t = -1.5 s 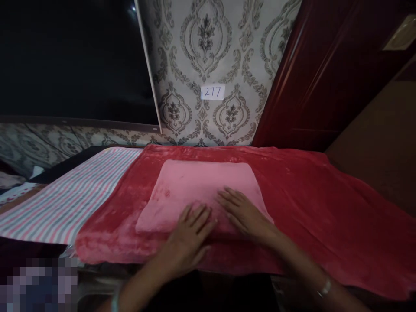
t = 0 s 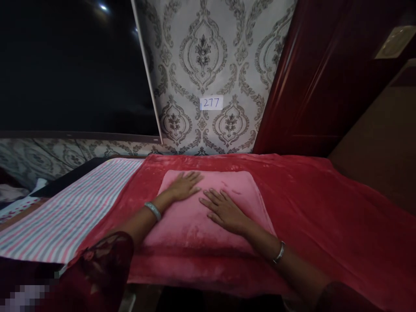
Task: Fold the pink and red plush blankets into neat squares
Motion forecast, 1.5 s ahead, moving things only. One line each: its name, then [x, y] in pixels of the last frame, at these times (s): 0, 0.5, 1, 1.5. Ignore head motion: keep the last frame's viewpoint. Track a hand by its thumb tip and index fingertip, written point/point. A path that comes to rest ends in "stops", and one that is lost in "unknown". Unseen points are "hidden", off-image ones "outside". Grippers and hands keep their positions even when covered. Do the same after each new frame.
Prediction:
left hand: [199, 189]/[203, 179] [198, 178]/[195, 170] [194, 180]/[190, 173] [187, 180]/[183, 172]
right hand: [206, 215]/[199, 201] [207, 203]/[201, 191] [227, 182]/[227, 176] [235, 182]/[237, 176]

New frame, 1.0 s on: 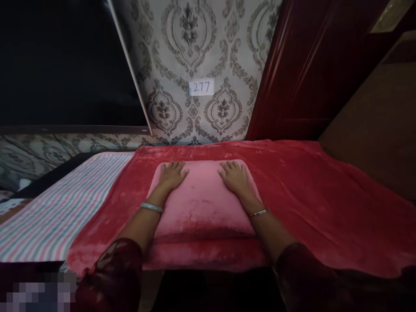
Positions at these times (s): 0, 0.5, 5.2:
left hand: [187, 170]/[184, 164] [180, 171]/[175, 163] [166, 169]/[162, 166]
right hand: [221, 171]/[221, 165] [229, 170]/[230, 164] [237, 167]/[241, 160]

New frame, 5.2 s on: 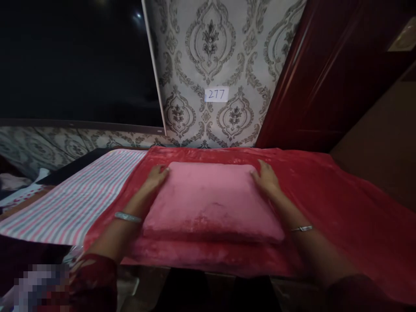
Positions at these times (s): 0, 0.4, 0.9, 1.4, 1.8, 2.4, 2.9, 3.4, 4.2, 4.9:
left hand: [178, 167]/[174, 164] [200, 177]/[195, 166] [192, 178]/[187, 166] [206, 217]/[203, 197] [207, 232]/[208, 209] [221, 250]/[226, 225] [218, 223]/[226, 202] [191, 172]/[189, 165] [209, 176]/[208, 166] [191, 187]/[189, 175]
right hand: [247, 170]/[251, 164] [225, 174]/[227, 167] [236, 178]/[237, 169] [212, 211]/[203, 196] [227, 203]/[223, 188] [217, 181]/[213, 170] [217, 195]/[214, 181] [215, 198]/[215, 183] [224, 179]/[227, 169] [227, 185]/[228, 174]

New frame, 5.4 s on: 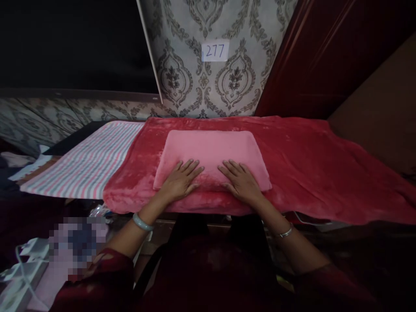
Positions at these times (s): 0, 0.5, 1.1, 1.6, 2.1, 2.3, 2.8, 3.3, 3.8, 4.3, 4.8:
left hand: [198, 184]/[202, 169] [164, 186]/[171, 171] [190, 192]/[195, 174] [207, 192]/[210, 174] [217, 189]/[221, 172] [217, 188]/[227, 172] [199, 160]/[198, 146] [198, 166]/[200, 152] [193, 164]/[193, 152] [165, 168]/[159, 159] [166, 167]/[165, 162]
right hand: [222, 182]/[218, 167] [253, 188]/[247, 169] [231, 189]/[222, 171] [235, 179]/[232, 166] [225, 183]/[220, 169] [224, 183]/[221, 169] [219, 178]/[212, 165] [233, 151]/[233, 142] [237, 153]/[237, 144] [256, 168]/[261, 158] [256, 171]/[261, 160]

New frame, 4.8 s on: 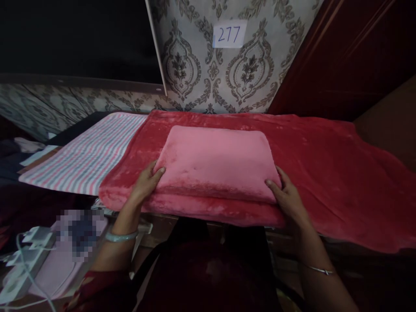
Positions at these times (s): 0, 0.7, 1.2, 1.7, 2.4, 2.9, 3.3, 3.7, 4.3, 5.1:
left hand: [166, 167]/[166, 161] [181, 184]/[184, 175] [185, 178]/[192, 173] [186, 184]/[191, 179] [206, 185]/[210, 168] [192, 152]/[191, 142] [193, 137]/[189, 130] [189, 134]/[185, 130] [174, 146]/[169, 141] [174, 152]/[172, 152]
right hand: [265, 178]/[272, 165] [255, 193]/[255, 178] [251, 187]/[240, 178] [250, 192]/[240, 182] [247, 185]/[245, 170] [244, 152]/[242, 142] [237, 139]/[238, 135] [238, 138]/[239, 135] [255, 152]/[261, 144] [261, 161]/[259, 152]

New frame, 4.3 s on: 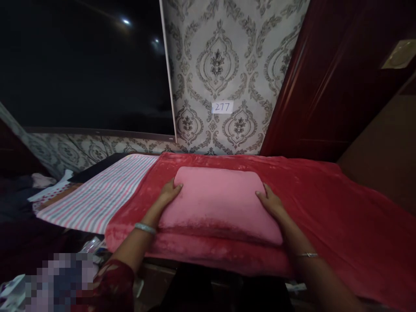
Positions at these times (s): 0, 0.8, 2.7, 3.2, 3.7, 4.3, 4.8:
folded pink plush blanket: [219, 203] [220, 204] [230, 187] [274, 183] hidden hidden hidden
left hand: [183, 184]/[178, 179] [183, 190]/[181, 190] unknown
right hand: [256, 191]/[260, 182] [261, 200]/[259, 191] [265, 203]/[271, 201] [318, 204]/[322, 193] unknown

